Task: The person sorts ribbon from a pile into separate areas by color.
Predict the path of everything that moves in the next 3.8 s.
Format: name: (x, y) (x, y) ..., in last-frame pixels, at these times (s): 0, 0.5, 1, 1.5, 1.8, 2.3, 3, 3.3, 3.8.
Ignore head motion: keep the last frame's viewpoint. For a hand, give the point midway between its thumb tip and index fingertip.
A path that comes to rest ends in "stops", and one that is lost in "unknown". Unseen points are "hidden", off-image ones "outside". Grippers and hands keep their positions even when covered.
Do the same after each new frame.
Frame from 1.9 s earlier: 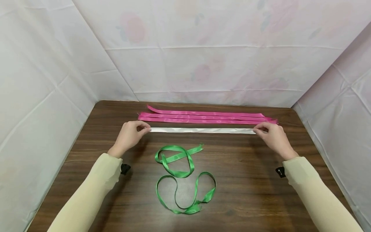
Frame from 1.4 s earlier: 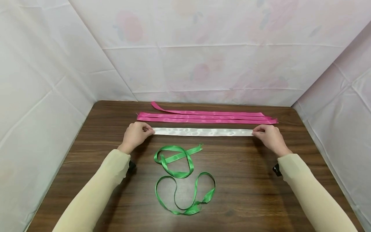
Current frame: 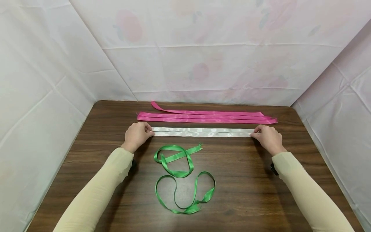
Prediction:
left hand: (147, 132) (145, 131) (144, 127) (146, 132) (149, 138) (153, 144) (156, 146) (156, 148) (156, 152)
right hand: (248, 134) (251, 133) (251, 130) (249, 129) (244, 130) (228, 132) (195, 147) (185, 152) (181, 157)

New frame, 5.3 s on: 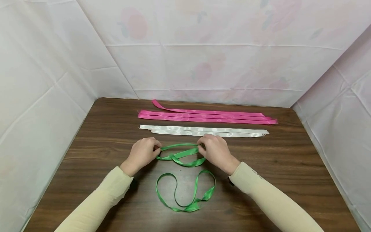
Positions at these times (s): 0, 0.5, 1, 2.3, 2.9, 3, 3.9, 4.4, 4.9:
green satin ribbon: (180, 145) (184, 144) (189, 141) (202, 137) (205, 139) (206, 140) (206, 144) stops
left hand: (154, 150) (152, 148) (150, 146) (140, 138) (138, 138) (138, 138) (137, 140) stops
right hand: (194, 146) (202, 142) (215, 139) (252, 138) (266, 142) (266, 143) stops

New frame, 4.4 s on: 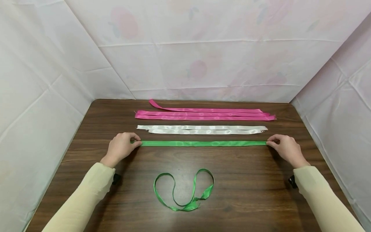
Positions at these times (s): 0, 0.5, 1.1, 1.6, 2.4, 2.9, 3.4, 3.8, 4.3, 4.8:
green satin ribbon: (182, 205) (182, 205) (182, 205) (182, 205) (182, 205) (182, 205) (182, 205) (183, 205) (188, 200) (190, 188)
left hand: (135, 142) (133, 141) (129, 140) (130, 141) (146, 157) (160, 171) (174, 191) (175, 207) (174, 202) (170, 193)
right hand: (263, 142) (263, 142) (269, 141) (270, 141) (239, 153) (214, 166) (195, 176) (191, 178) (194, 178) (200, 171)

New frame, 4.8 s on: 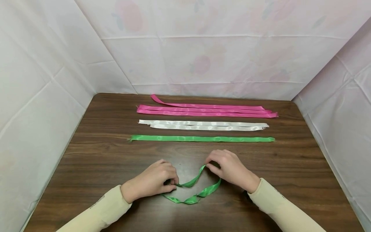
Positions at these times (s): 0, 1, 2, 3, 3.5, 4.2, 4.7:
green satin ribbon: (191, 183) (196, 167) (200, 157) (202, 146) (202, 143) (202, 144) (201, 146)
left hand: (171, 187) (168, 174) (157, 166) (134, 150) (125, 145) (121, 143) (119, 142)
right hand: (201, 167) (212, 160) (234, 151) (261, 142) (270, 140) (272, 143) (272, 144)

